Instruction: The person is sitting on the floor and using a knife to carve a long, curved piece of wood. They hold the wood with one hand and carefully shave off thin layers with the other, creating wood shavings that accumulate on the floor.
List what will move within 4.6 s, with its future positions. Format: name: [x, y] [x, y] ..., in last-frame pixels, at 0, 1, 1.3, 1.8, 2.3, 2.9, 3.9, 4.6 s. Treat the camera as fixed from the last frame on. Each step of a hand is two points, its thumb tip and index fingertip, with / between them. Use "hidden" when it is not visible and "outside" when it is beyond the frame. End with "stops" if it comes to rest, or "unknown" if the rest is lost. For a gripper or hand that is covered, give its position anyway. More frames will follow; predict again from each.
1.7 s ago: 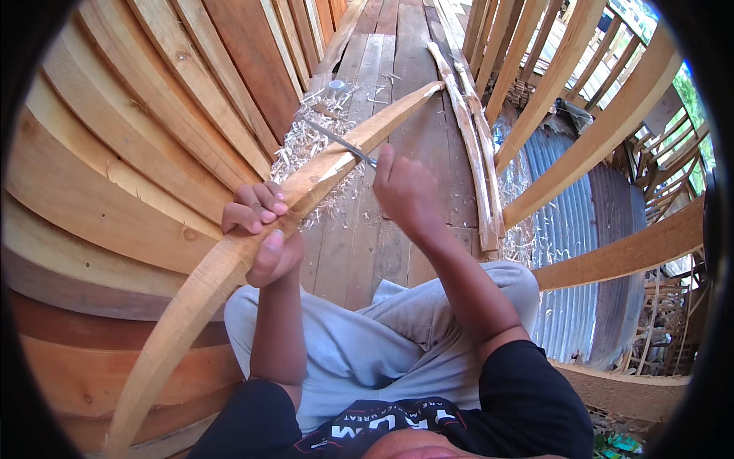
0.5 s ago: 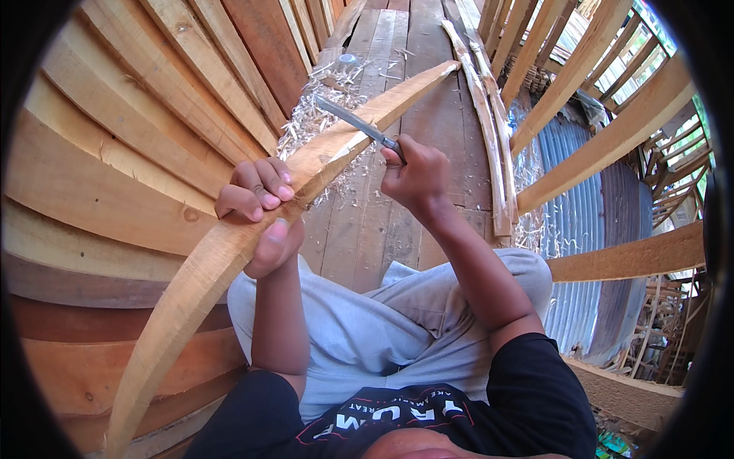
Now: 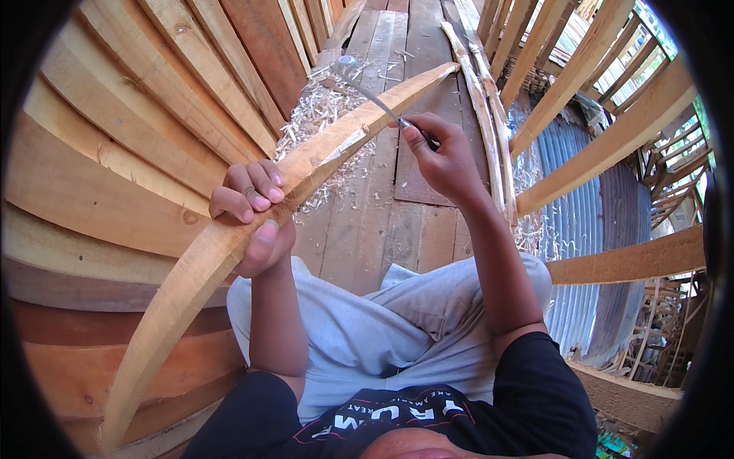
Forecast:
long curved piece of wood: [292, 180] [322, 186] [310, 177] [305, 179] [289, 195] [275, 192] [248, 193] [292, 194]
carving knife with dark handle: [385, 109] [426, 146] [423, 124] [418, 94] [366, 121] [376, 112] [356, 117] [391, 117]
left hand: [271, 228]/[246, 218] [308, 243]/[276, 233] [287, 230]/[262, 220] [285, 231]/[257, 217] [261, 265]/[237, 251] [243, 256]/[219, 243] [206, 236]/[197, 226] [258, 256]/[232, 238]
right hand: [407, 128]/[400, 129] [425, 109]/[436, 153] [537, 130]/[521, 136] [428, 121]/[428, 120] [405, 124]/[404, 154] [414, 117]/[413, 148] [395, 126]/[401, 152] [412, 119]/[411, 150]

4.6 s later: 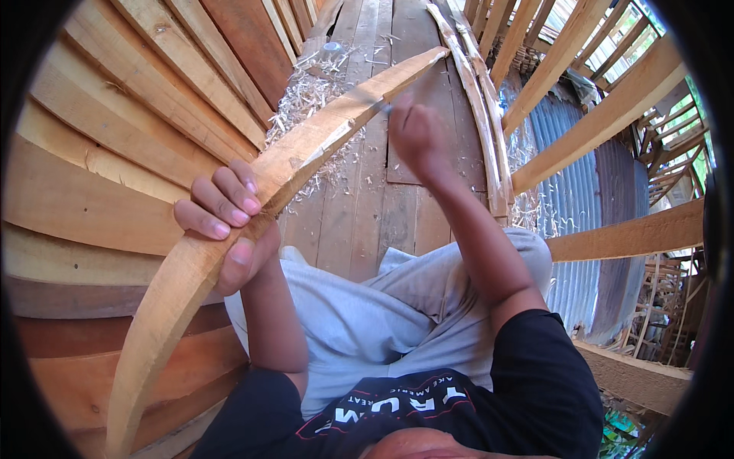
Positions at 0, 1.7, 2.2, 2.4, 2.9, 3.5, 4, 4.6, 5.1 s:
carving knife with dark handle: [374, 100] [321, 117] [389, 86] [350, 90] [332, 124] [338, 109] [323, 113] [376, 85] [327, 119]
left hand: [243, 248]/[216, 231] [229, 237]/[204, 225] [246, 245]/[218, 231] [233, 242]/[209, 228] [234, 233]/[210, 220] [253, 233]/[226, 220] [259, 234]/[228, 221] [253, 247]/[222, 233] [232, 252]/[205, 237]
right hand: [395, 99]/[396, 131] [361, 123]/[379, 156] [409, 96]/[411, 127] [395, 96]/[401, 133] [376, 115]/[380, 144] [387, 101]/[394, 138] [385, 108]/[392, 142] [404, 92]/[409, 124] [389, 109]/[396, 140]

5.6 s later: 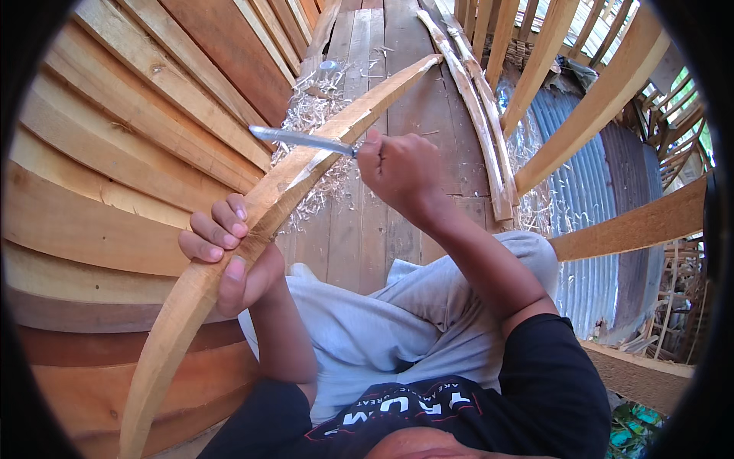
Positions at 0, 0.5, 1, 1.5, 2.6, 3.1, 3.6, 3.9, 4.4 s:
long curved piece of wood: [263, 204] [251, 210] [243, 206] [241, 209] [247, 210] [245, 208] [243, 216] [231, 252] [224, 230]
carving knife with dark handle: [315, 142] [342, 117] [339, 117] [345, 115] [384, 94] [348, 102] [427, 86] [431, 95] [473, 82]
left hand: [237, 266]/[213, 254] [219, 274]/[201, 261] [205, 262]/[193, 254] [207, 262]/[194, 254] [214, 277]/[197, 263] [213, 269]/[198, 256] [200, 291]/[182, 278] [177, 373]/[157, 352] [169, 345]/[145, 322]
right hand: [375, 131]/[388, 157] [378, 118]/[393, 146] [365, 134]/[378, 154] [367, 132]/[380, 159] [400, 104]/[414, 136] [378, 110]/[395, 142] [415, 94]/[421, 125] [406, 102]/[407, 118] [443, 93]/[445, 104]

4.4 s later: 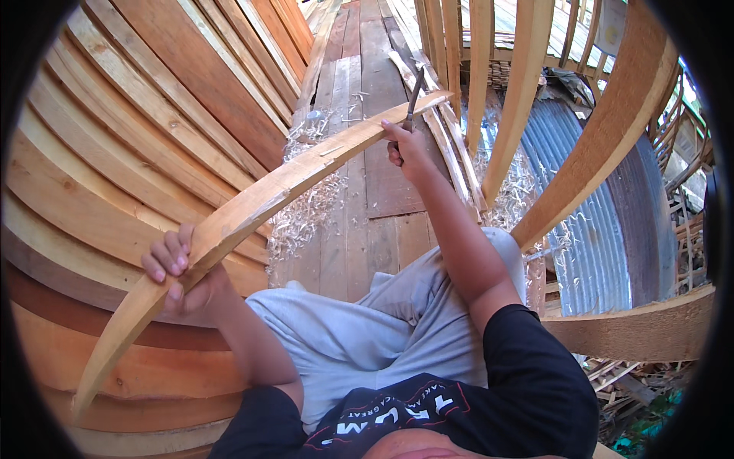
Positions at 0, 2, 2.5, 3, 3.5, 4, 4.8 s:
long curved piece of wood: [222, 229] [123, 16] [115, 127] [207, 79] [247, 108] [242, 219] [248, 247]
carving knife with dark handle: [411, 109] [337, 84] [323, 99] [342, 84] [350, 100] [314, 143] [325, 162]
right hand: [386, 124]/[392, 133] [347, 116]/[356, 114] [342, 124]/[351, 121] [335, 129]/[353, 137] [330, 127]/[334, 137] [288, 163]/[292, 172] [297, 180]/[300, 178]

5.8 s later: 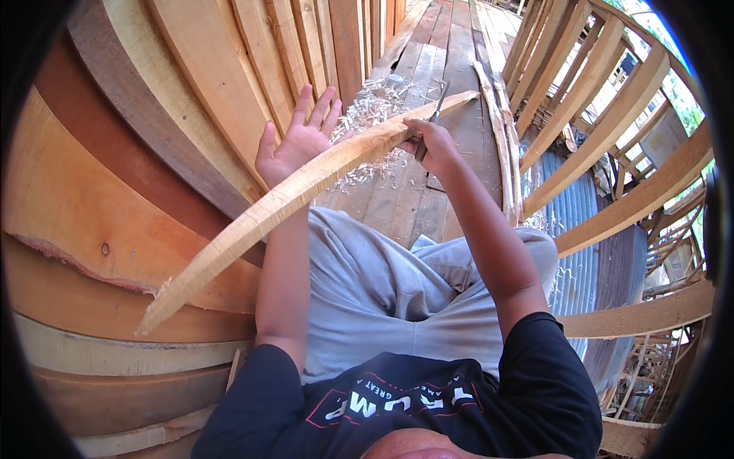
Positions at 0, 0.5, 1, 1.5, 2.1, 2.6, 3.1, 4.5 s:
long curved piece of wood: [315, 174] [311, 168] [366, 164] [389, 210] [407, 197] [406, 206] [408, 213] [401, 213]
carving knife with dark handle: [435, 117] [426, 115] [423, 118] [433, 154] [478, 121] [439, 146] [443, 149] [427, 159]
left hand: [267, 125]/[314, 87] [306, 219]/[329, 192] [460, 67]/[455, 71] [412, 168]/[420, 191] [420, 171]/[426, 188] [414, 178]/[421, 199] [419, 173]/[423, 197] [406, 171]/[411, 198]
right hand: [408, 118]/[404, 123] [396, 119]/[395, 121] [396, 140]/[396, 139] [411, 174]/[411, 180] [486, 140]/[484, 152] [459, 162]/[460, 156] [461, 164]/[461, 159] [453, 153]/[457, 172]

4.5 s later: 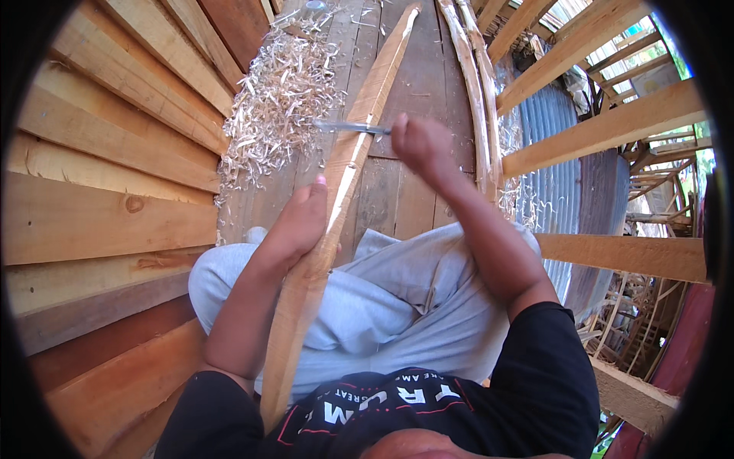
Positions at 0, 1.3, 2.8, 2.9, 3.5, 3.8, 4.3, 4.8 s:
long curved piece of wood: [326, 235] [333, 191] [333, 196] [332, 196] [331, 199] [329, 195] [334, 194] [316, 228]
carving knife with dark handle: [358, 129] [361, 108] [365, 103] [364, 104] [360, 109] [427, 145] [400, 63] [386, 92]
left hand: [322, 172]/[339, 203] [358, 202]/[354, 198] [357, 207]/[347, 196] [356, 208]/[346, 197] [359, 209]/[349, 193] [357, 207]/[346, 190] [360, 209]/[351, 191] [334, 165]/[346, 193]
right hand: [398, 116]/[407, 141] [398, 105]/[406, 129] [392, 107]/[394, 123] [390, 109]/[391, 125] [366, 122]/[390, 140] [405, 82]/[418, 114] [423, 65]/[408, 88] [391, 99]/[395, 106]

